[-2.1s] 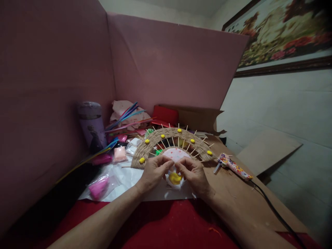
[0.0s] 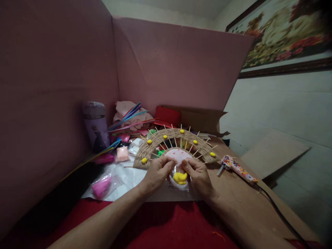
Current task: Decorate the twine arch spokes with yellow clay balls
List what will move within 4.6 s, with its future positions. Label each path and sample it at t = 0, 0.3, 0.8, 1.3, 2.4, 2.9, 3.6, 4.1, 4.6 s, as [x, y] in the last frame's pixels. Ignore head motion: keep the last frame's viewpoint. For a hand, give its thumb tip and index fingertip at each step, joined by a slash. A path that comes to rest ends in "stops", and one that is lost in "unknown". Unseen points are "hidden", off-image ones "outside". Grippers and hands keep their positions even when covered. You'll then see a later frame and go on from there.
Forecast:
clear plastic bag of yellow clay: [180, 177] [177, 176] [179, 176] [178, 173] [178, 175] [177, 171] [176, 169] [177, 167] [176, 172]
left hand: [177, 162]/[177, 166] [174, 158]/[173, 165] [183, 171]/[177, 167] [179, 162]/[176, 169] [181, 165]/[178, 169] [180, 164]/[175, 169] [176, 159]/[175, 169] [176, 159]/[174, 167] [179, 164]/[175, 169]

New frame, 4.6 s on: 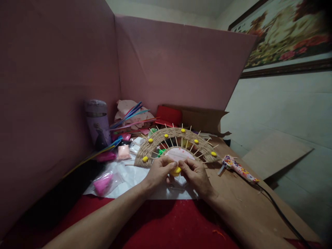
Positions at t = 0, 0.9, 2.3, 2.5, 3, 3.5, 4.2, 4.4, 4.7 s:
left hand: [179, 163]/[176, 167] [174, 170]/[178, 166] [186, 173]/[182, 178] [185, 173]/[182, 177] [185, 173]/[181, 175] [184, 166]/[180, 172] [184, 168]/[178, 172] stops

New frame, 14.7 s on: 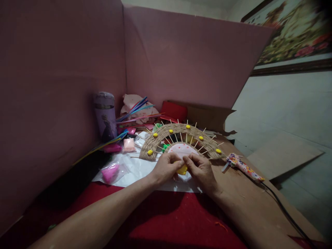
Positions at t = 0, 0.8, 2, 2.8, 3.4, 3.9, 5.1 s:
left hand: [188, 161]/[182, 165] [189, 161]/[182, 166] [186, 157]/[183, 163] [183, 153]/[180, 159] stops

